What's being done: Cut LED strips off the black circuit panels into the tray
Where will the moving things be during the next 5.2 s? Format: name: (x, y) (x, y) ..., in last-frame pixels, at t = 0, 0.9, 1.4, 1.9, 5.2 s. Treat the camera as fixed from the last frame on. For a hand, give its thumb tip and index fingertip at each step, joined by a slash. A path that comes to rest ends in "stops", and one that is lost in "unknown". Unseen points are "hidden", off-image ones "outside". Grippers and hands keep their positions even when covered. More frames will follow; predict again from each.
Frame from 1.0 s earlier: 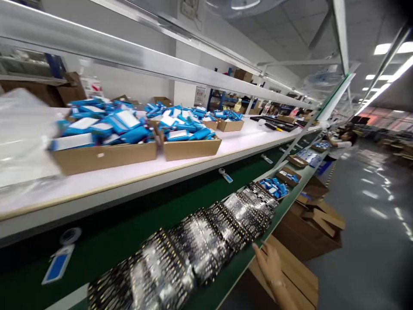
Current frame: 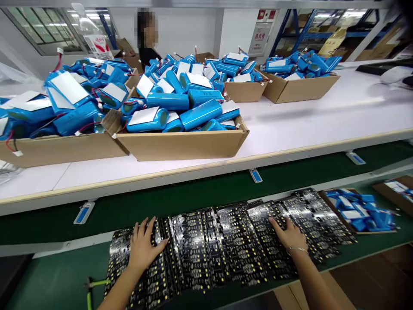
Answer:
green-handled cutters: (92, 288) (92, 288) outside outside outside
row of overlapping black circuit panels: (203, 250) (188, 260) (178, 261) (168, 263) (184, 256)
black LED circuit panel: hidden hidden hidden (73, 289) outside
left hand: (163, 237)/(154, 219) (118, 264)/(110, 239) outside outside outside
right hand: (271, 219)/(287, 218) (241, 236)/(255, 229) unknown

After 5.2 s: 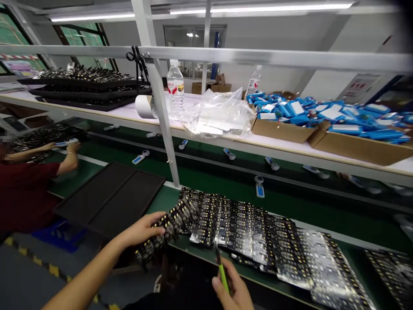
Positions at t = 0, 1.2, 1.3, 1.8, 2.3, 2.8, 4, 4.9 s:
green-handled cutters: (221, 270) (199, 283) (197, 284) (201, 278) (181, 251) (184, 254) (189, 260) (208, 293)
black LED circuit panel: (165, 231) (130, 304) (128, 306) (109, 283) (121, 265) (122, 273) (120, 271) (115, 236)
left hand: (166, 229)/(171, 215) (130, 308)/(149, 275) (130, 307)/(148, 276) (109, 281)/(117, 266) (145, 265)/(155, 291) (151, 272)/(160, 296) (153, 265)/(163, 282) (107, 239)/(107, 234)
right hand: (216, 278)/(217, 259) (199, 293)/(195, 269) (203, 291)/(199, 266) (205, 286)/(202, 265) (175, 265)/(183, 238) (181, 266)/(189, 241) (189, 269)/(192, 245) (209, 298)/(210, 280)

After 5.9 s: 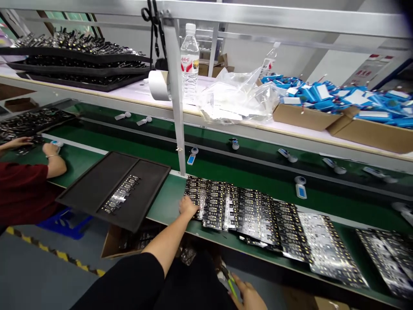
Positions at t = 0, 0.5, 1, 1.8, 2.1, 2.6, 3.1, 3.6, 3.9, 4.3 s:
green-handled cutters: (229, 279) (233, 254) (227, 260) (226, 268) (228, 274) (221, 265) (216, 244) (216, 240) (214, 243) (213, 249)
black LED circuit panel: (192, 196) (174, 236) (173, 286) (172, 292) (169, 294) (160, 292) (156, 231) (165, 238) (161, 242) (160, 238)
left hand: (199, 204)/(191, 197) (173, 241)/(178, 222) (163, 298)/(173, 264) (163, 301)/(176, 267) (165, 300)/(176, 266) (156, 294)/(165, 261) (162, 242)/(152, 246) (178, 252)/(166, 260) (178, 251)/(169, 253) (178, 247)/(168, 254)
right hand: (235, 290)/(231, 273) (235, 268)/(235, 243) (227, 272)/(223, 244) (227, 280)/(220, 255) (229, 285)/(221, 261) (228, 271)/(220, 252) (213, 250)/(213, 230) (213, 247)/(213, 227) (210, 252)/(210, 230) (212, 257)/(213, 235)

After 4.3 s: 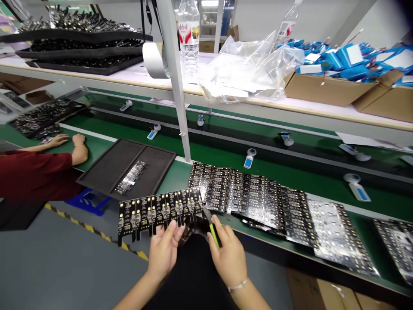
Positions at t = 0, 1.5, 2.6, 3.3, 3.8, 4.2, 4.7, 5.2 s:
green-handled cutters: (212, 227) (228, 260) (230, 239) (224, 245) (214, 226) (217, 223) (217, 232) (208, 228)
black LED circuit panel: (161, 214) (137, 176) stops
black LED circuit panel: (194, 177) (194, 178) (186, 244) (160, 233) (161, 226) (167, 224) (164, 228) (156, 223)
left hand: (177, 223)/(168, 228) (195, 183)/(191, 180) (165, 249)/(173, 230) (148, 235)/(153, 224) (183, 226)/(191, 245) (192, 228)/(201, 246) (190, 224)/(199, 235) (180, 222)/(181, 237)
right hand: (211, 234)/(213, 216) (234, 267)/(231, 253) (230, 248)/(228, 226) (230, 253)/(224, 236) (213, 235)/(216, 213) (217, 230)/(220, 211) (216, 240)/(216, 220) (213, 235)/(207, 220)

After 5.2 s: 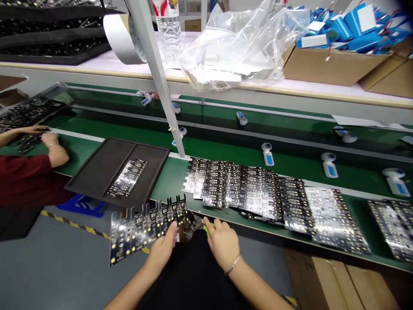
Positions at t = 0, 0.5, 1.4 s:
green-handled cutters: (205, 227) (232, 253) (236, 257)
black LED circuit panel: (149, 230) (135, 199) (128, 178)
left hand: (175, 225)/(177, 240) (124, 203)/(124, 198) (183, 175)/(180, 174)
right hand: (211, 233)/(204, 219) (237, 258)/(233, 246) (240, 263)/(237, 250)

